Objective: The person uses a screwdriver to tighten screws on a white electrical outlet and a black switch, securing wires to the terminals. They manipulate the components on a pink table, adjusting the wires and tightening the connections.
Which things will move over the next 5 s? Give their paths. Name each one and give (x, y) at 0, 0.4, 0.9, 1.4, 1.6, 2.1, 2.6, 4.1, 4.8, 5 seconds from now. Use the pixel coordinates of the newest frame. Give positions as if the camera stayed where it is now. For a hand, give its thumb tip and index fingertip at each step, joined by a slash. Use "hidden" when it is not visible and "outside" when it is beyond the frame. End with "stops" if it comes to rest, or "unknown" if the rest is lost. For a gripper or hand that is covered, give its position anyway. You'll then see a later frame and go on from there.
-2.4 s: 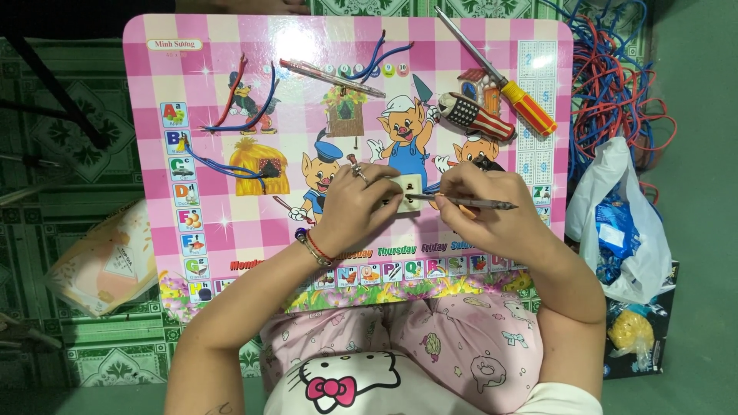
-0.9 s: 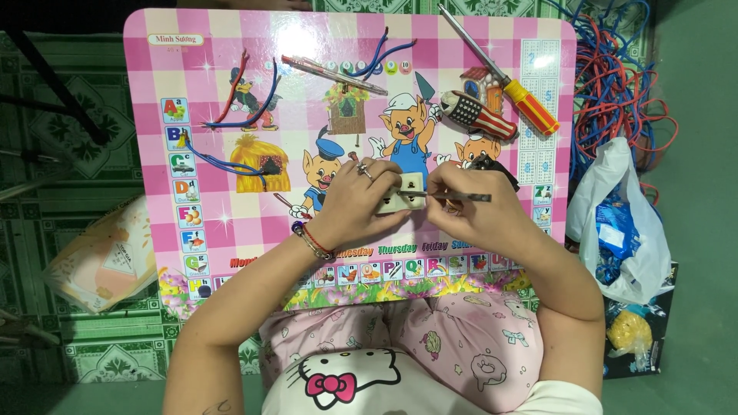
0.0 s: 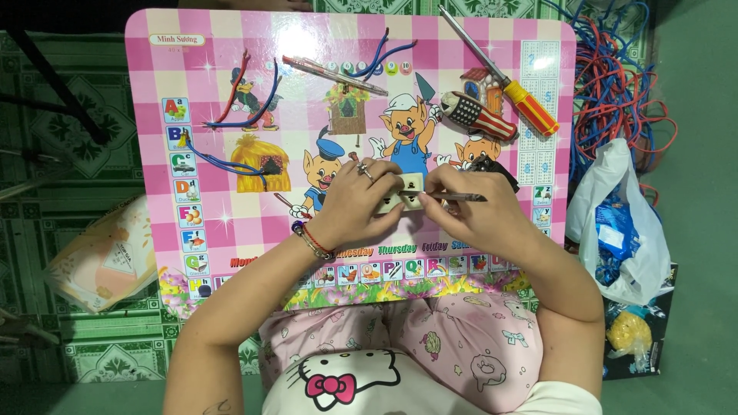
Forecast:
metal screwdriver shaft: (443, 195) (455, 199) (468, 197) (453, 195) (450, 194) (447, 189) (446, 195) (461, 199) (476, 189) (475, 188)
left hand: (405, 203)/(401, 186) (402, 197)/(399, 189) (402, 192)/(397, 190) (406, 207)/(398, 184) (407, 208)/(398, 185) (408, 207)/(398, 185) (406, 203)/(399, 186) (404, 196)/(400, 184) (355, 139)/(356, 135) (354, 140)/(357, 135)
right hand: (426, 192)/(431, 190) (435, 196)/(437, 190) (446, 193)/(449, 186) (434, 192)/(436, 190) (432, 190)/(436, 190) (429, 191)/(434, 191) (427, 192)/(430, 189) (434, 195)/(436, 196) (439, 184)/(444, 180) (437, 183)/(443, 180)

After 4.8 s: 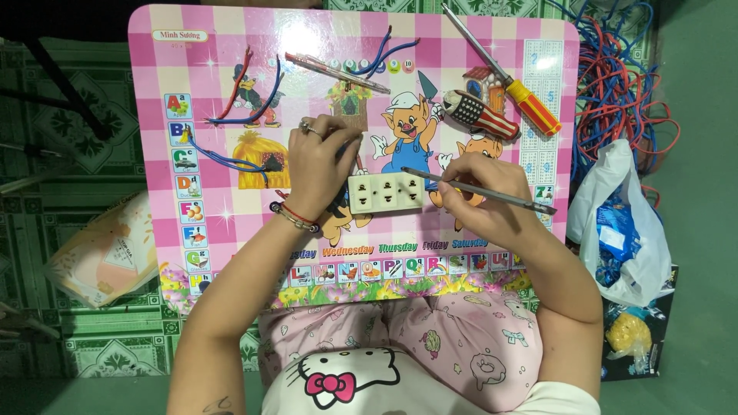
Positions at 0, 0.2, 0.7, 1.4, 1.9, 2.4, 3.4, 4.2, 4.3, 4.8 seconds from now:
metal screwdriver shaft: (477, 190) (476, 189) (462, 187) (423, 164) (411, 180) (417, 176) (588, 125) (583, 117) stops
white outlet cover: (386, 193) (386, 193) (386, 193) (389, 191) (394, 194) (395, 191) (335, 139) (392, 203) (386, 196) (375, 174)
left hand: (358, 140)/(358, 135) (356, 140)/(359, 136) (348, 132)/(361, 122) (389, 212)/(380, 168) (395, 213)/(381, 172) (396, 213)/(379, 169) (339, 162)/(316, 124) (392, 221)/(384, 179) (387, 215)/(373, 166) (373, 200)/(354, 160)
right hand: (441, 184)/(445, 181) (439, 183)/(444, 181) (436, 181)/(435, 177) (421, 209)/(424, 164) (422, 211)/(417, 167) (424, 212)/(418, 165) (570, 131)/(543, 132) (572, 120)/(548, 129) stops

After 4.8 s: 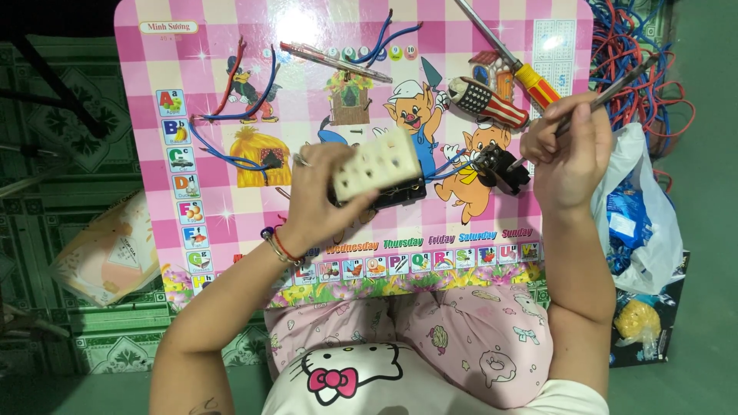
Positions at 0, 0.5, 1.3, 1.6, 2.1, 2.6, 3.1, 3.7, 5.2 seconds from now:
metal screwdriver shaft: (600, 100) (596, 101) (547, 117) (492, 154) (444, 162) (458, 148) (473, 156) (477, 152) (455, 132)
white outlet cover: (375, 166) (391, 189) (393, 193) (396, 192) (392, 194) (390, 194) (390, 194) (390, 194) (396, 187)
left hand: (373, 193)/(352, 152) (391, 212)/(376, 171) (393, 212)/(385, 173) (393, 217)/(388, 173) (390, 212)/(388, 173) (355, 169)/(357, 141) (350, 143)/(347, 147) (351, 142)/(349, 144) (388, 186)/(380, 186)
right hand: (584, 106)/(558, 114) (581, 105)/(554, 115) (556, 114)/(527, 135) (499, 142)/(482, 175) (469, 133)/(449, 162) (492, 119)/(445, 135) (503, 106)/(466, 127) (509, 100)/(474, 120) (444, 133)/(442, 130)

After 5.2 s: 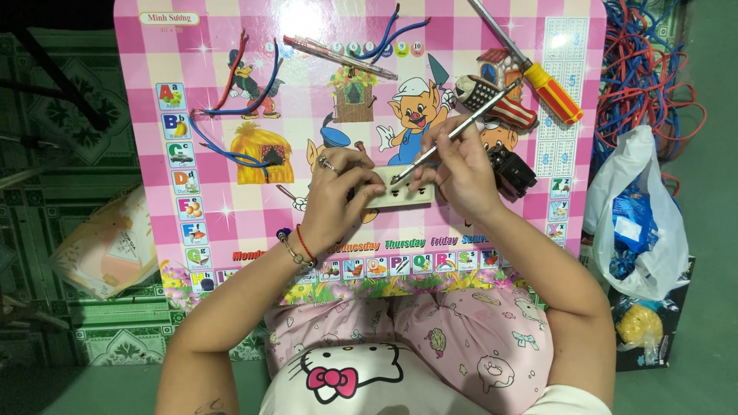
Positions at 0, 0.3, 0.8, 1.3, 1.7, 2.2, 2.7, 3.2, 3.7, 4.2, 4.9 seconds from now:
metal screwdriver shaft: (455, 133) (452, 136) (455, 143) (455, 160) (436, 185) (412, 193) (396, 176) (397, 175) (402, 183) (396, 184) (403, 185)
white outlet cover: (395, 187) (397, 187) (396, 187) (392, 187) (389, 187) (382, 188) (376, 186) stops
left hand: (387, 185)/(379, 184) (389, 185)/(380, 184) (390, 196)/(382, 184) (390, 209)/(384, 175) (388, 207)/(385, 174) (384, 206)/(383, 175) (387, 202)/(387, 161) (377, 193)/(388, 168) (382, 194)/(395, 172) (383, 200)/(399, 173) (361, 200)/(389, 159)
right hand: (445, 133)/(442, 130) (445, 136)/(438, 136) (422, 159)/(437, 144) (418, 171)/(429, 162) (394, 188)/(411, 189) (375, 187)/(392, 187) (375, 185)/(383, 182) (385, 186)/(386, 183) (386, 184)/(387, 181) (387, 184)/(385, 188) (381, 188)/(383, 186)

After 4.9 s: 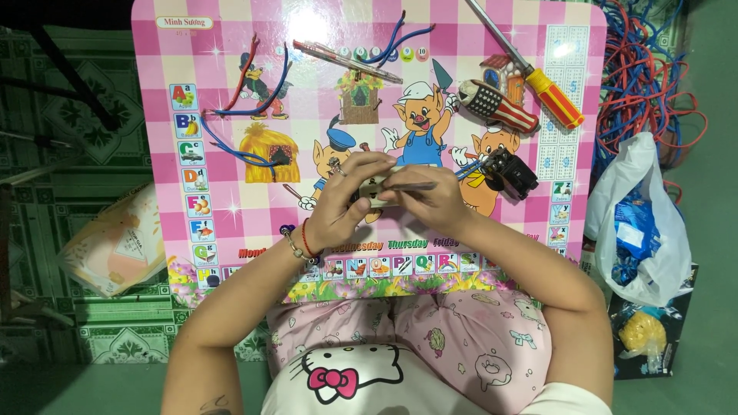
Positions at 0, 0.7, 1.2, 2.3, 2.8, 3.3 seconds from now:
metal screwdriver shaft: (407, 187) (401, 182) (417, 174) (418, 174) (418, 184) (428, 181)
left hand: (366, 200)/(393, 161) (366, 201)/(393, 163) (356, 165)/(385, 146) (390, 209)/(394, 166) stops

